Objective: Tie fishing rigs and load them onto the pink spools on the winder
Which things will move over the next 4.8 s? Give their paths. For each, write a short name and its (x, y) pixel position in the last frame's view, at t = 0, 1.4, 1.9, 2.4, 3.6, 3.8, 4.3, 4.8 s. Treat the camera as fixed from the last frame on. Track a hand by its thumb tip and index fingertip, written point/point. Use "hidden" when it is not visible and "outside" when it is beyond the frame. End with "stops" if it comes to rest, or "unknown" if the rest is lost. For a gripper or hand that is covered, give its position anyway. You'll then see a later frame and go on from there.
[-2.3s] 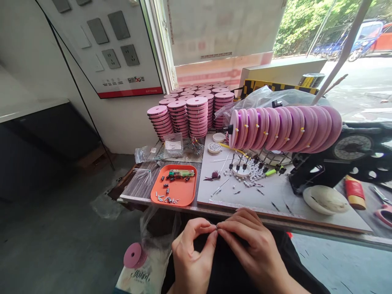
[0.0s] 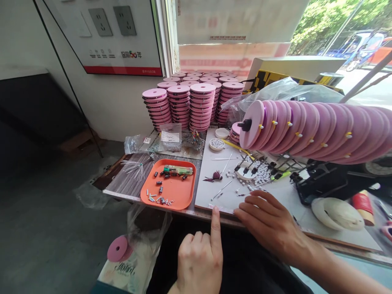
thin fishing line rig with small fittings: (225, 211) (245, 210) (245, 208) (246, 209) (232, 221) stops
left hand: (207, 240)/(215, 211) (201, 235)/(216, 206) (200, 233)/(216, 205) (200, 234)/(216, 205) (231, 223)/(227, 224) (227, 221)/(224, 225) (234, 219)/(230, 225) (239, 221)/(231, 225)
right hand: (246, 217)/(235, 215) (298, 218)/(280, 214) (296, 217)/(281, 214) (300, 220)/(280, 216) (240, 226)/(235, 230) (245, 222)/(238, 218) (242, 222)/(241, 235) (239, 221)/(240, 234)

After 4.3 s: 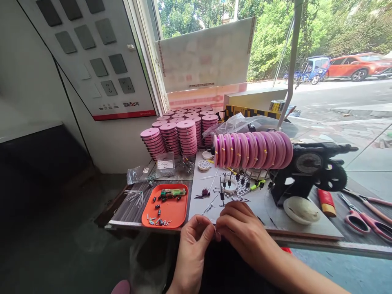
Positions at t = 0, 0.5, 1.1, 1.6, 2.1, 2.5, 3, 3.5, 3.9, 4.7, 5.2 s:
thin fishing line rig with small fittings: (215, 226) (215, 226) (216, 233) (220, 227) (218, 229) (215, 235) (216, 237) (220, 241) (228, 242) (240, 235) (255, 230)
left hand: (214, 224)/(213, 230) (218, 225)/(214, 230) (217, 226)/(206, 204) (221, 223)/(223, 235) (218, 230)/(220, 238) (215, 235)/(217, 239) (220, 239)/(225, 247) (222, 243)/(222, 242) (232, 249)/(229, 248) (241, 235)/(236, 230) (258, 235)/(257, 240)
right hand: (219, 225)/(221, 236) (218, 225)/(220, 236) (218, 232)/(221, 237) (222, 223)/(225, 233) (225, 225)/(221, 222) (216, 233)/(214, 236) (216, 235)/(218, 243) (216, 235)/(219, 241) (281, 221)/(282, 220) (260, 260)/(249, 246) (257, 220)/(244, 221)

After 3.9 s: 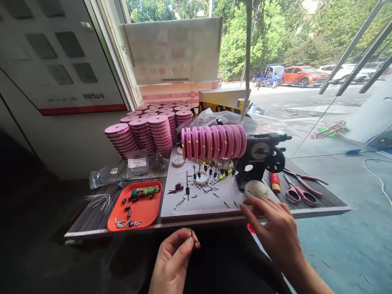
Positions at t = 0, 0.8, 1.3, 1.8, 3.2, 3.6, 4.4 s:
thin fishing line rig with small fittings: (192, 234) (203, 225) (217, 218) (219, 219) (202, 201) (227, 224) (229, 221)
left hand: (195, 240)/(194, 239) (203, 225)/(200, 221) (219, 222)/(219, 226) (216, 224)/(222, 224) (205, 220)/(215, 220) (225, 223)/(221, 222) (228, 221)/(226, 222)
right hand: (239, 206)/(240, 205) (221, 244)/(213, 233) (219, 208)/(210, 211) (224, 213)/(217, 214) (199, 193)/(200, 200) (238, 235)/(227, 234) (247, 244)/(242, 252)

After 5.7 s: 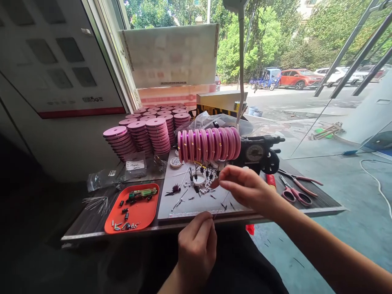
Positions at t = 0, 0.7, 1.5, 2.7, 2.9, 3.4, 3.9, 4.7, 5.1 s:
thin fishing line rig with small fittings: (214, 212) (210, 212) (212, 211) (209, 211) (206, 210) (218, 228) (219, 228) (205, 218) (207, 215)
left hand: (209, 224)/(216, 222) (208, 222)/(214, 219) (212, 219)/(217, 219) (207, 223)/(213, 225) (205, 221)/(212, 218) (216, 226)/(212, 225) (220, 228)/(221, 234) (205, 225)/(212, 227) (208, 225)/(213, 227)
right hand: (219, 185)/(220, 189) (212, 186)/(210, 187) (212, 201)/(211, 209) (201, 203)/(202, 210) (190, 199)/(191, 204) (226, 239)/(221, 242) (223, 255)/(227, 267) (199, 212)/(201, 216) (199, 206)/(199, 209)

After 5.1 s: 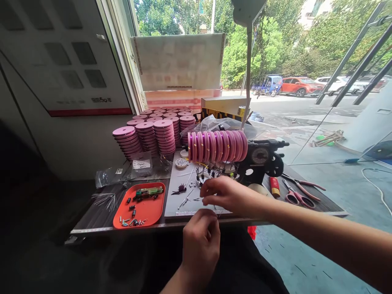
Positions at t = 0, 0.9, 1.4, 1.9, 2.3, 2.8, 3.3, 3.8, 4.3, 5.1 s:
thin fishing line rig with small fittings: (215, 211) (215, 210) (209, 223) (215, 212) (220, 222) (213, 211) (221, 224) (222, 225) (229, 231) (213, 214)
left hand: (216, 221)/(221, 223) (214, 219)/(219, 222) (214, 220)/(219, 223) (214, 226)/(223, 222) (220, 225)/(217, 223) (209, 222)/(217, 220) (220, 225)/(216, 224) (222, 226)/(219, 223) (229, 229)/(227, 230) (213, 225)/(223, 227)
right hand: (208, 202)/(208, 204) (207, 205)/(205, 205) (209, 224)/(211, 234) (190, 199)/(195, 203) (227, 234)/(223, 238) (202, 207)/(205, 211) (225, 242)/(224, 245) (229, 242)/(222, 238) (229, 243)/(233, 250) (208, 210)/(209, 214)

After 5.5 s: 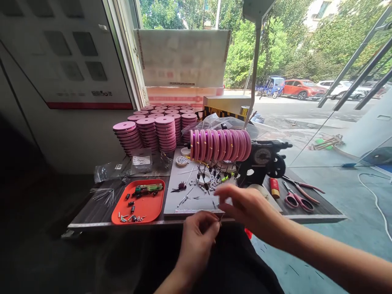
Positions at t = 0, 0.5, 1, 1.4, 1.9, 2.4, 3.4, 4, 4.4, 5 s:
thin fishing line rig with small fittings: (220, 220) (226, 224) (214, 215) (217, 214) (231, 227) (232, 225) (236, 225) (233, 226) stops
left hand: (219, 223)/(220, 224) (226, 228)/(223, 223) (213, 223)/(220, 223) (216, 222)/(223, 224) (225, 228)/(223, 223) (231, 226)/(232, 231) (233, 228)/(233, 230) (233, 226)/(233, 231) (226, 238)/(231, 228) (226, 240)/(231, 229)
right hand: (219, 208)/(215, 211) (232, 233)/(227, 238) (212, 215)/(214, 222) (211, 208)/(211, 210) (237, 240)/(226, 240) (237, 242)/(238, 251) (248, 217)/(247, 217) (237, 222)/(238, 226) (234, 218)/(235, 225) (232, 224)/(233, 231)

